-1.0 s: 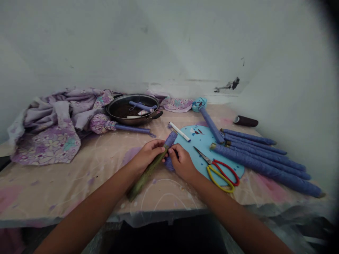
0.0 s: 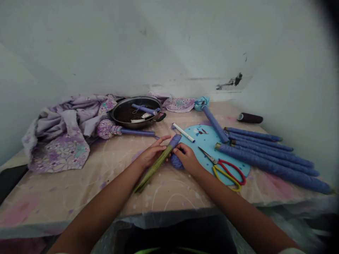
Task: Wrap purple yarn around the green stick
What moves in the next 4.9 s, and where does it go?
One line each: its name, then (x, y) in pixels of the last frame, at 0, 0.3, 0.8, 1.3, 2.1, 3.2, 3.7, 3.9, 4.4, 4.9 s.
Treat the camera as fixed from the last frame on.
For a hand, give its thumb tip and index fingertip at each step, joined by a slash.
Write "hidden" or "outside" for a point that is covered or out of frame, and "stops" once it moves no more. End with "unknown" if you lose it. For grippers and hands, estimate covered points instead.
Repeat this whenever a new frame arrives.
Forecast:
left hand: (168, 149)/(171, 138) (168, 148)/(170, 142) (172, 157)/(172, 142) (169, 151)/(169, 140) (164, 144)/(166, 136) (166, 146)/(168, 141) (170, 152)/(171, 142) (167, 149)/(168, 140) (170, 150)/(167, 148) (165, 146)/(166, 144)
right hand: (175, 150)/(175, 153) (174, 151)/(175, 153) (175, 151)/(175, 153) (175, 151)/(176, 153) (167, 161)/(166, 159) (173, 151)/(170, 156) stops

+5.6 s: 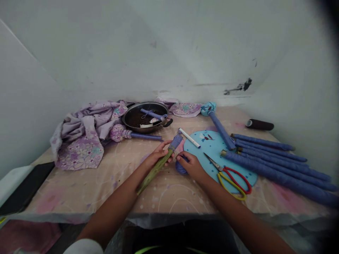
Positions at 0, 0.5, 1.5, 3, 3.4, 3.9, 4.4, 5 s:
green stick partly wrapped in purple yarn: (161, 163) (161, 161) (166, 162) (164, 162) (164, 162) (175, 161) (170, 158) (169, 165)
left hand: (169, 151)/(172, 142) (170, 151)/(168, 139) (172, 153)/(175, 149) (178, 153)/(180, 147) (177, 150)/(176, 141) (187, 151)/(190, 148) (184, 161)/(181, 153) (176, 150)/(180, 147)
right hand: (178, 158)/(177, 160) (178, 159)/(176, 163) (178, 160)/(183, 144) (182, 157)/(180, 152) (176, 163)/(172, 163) (183, 159)/(177, 162) stops

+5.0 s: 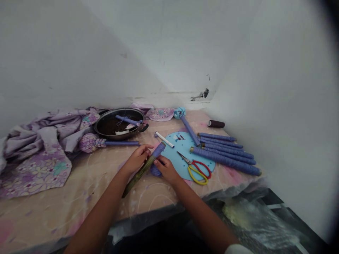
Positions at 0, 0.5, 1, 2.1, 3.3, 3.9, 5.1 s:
green stick partly wrapped in purple yarn: (145, 168) (146, 164) (146, 164) (148, 160) (147, 152) stops
left hand: (151, 152)/(154, 150) (154, 160)/(156, 155) (153, 159)/(151, 159) (154, 158)/(154, 152) (153, 155)/(156, 151) (154, 150)/(157, 148) (158, 154)/(159, 149)
right hand: (154, 162)/(153, 163) (154, 162)/(152, 160) (155, 161)/(164, 147) (157, 159)/(158, 150) (154, 161)/(153, 162) (153, 162)/(150, 159) (157, 157)/(156, 164)

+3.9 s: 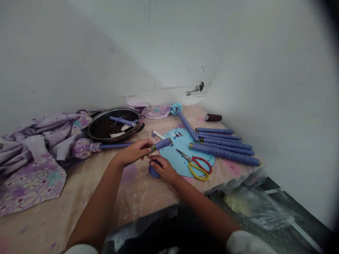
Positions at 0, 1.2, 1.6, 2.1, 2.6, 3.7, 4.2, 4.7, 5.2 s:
left hand: (152, 151)/(156, 149) (156, 155)/(157, 150) (154, 152)/(154, 147) (155, 150)/(154, 146) (155, 153)/(154, 146) (154, 163)/(155, 154) (155, 158)/(155, 156) (157, 155)/(156, 153) (152, 155)/(150, 154)
right hand: (153, 164)/(149, 161) (156, 158)/(156, 165) (157, 157)/(153, 160) (157, 158)/(153, 160) (157, 158)/(154, 161) (155, 160)/(153, 162) (156, 160)/(153, 160) (156, 159)/(157, 156) (156, 158)/(165, 145)

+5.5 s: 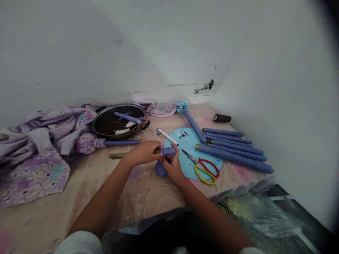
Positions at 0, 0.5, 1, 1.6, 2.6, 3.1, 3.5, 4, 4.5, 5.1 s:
green stick partly wrapped in purple yarn: (144, 154) (146, 155) (151, 151) (152, 152) (146, 150) (143, 149) (147, 150) (151, 152) (150, 153) (154, 149)
left hand: (162, 155)/(159, 154) (159, 159)/(160, 155) (163, 158)/(164, 147) (163, 155)/(164, 153) unknown
right hand: (161, 159)/(171, 145) (161, 159)/(158, 157) (162, 159)/(158, 161) (162, 158)/(158, 160) (163, 157)/(159, 159) (162, 159)/(169, 146) (164, 158)/(171, 144) (165, 156)/(161, 158) (166, 155)/(162, 157) (166, 153)/(163, 156)

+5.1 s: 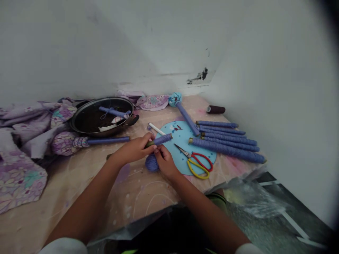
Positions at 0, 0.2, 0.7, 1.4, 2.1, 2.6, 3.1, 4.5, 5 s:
green stick partly wrapped in purple yarn: (142, 147) (143, 148) (139, 148) (137, 144) (141, 146) (142, 153) (148, 152) (150, 172) (150, 172)
left hand: (155, 148)/(154, 143) (155, 149)/(154, 144) (154, 151)/(153, 142) (151, 146)/(150, 140) (155, 146)/(154, 141) (156, 147)/(155, 149) (160, 152)/(161, 146) (156, 153)/(158, 152) (156, 147)/(156, 143)

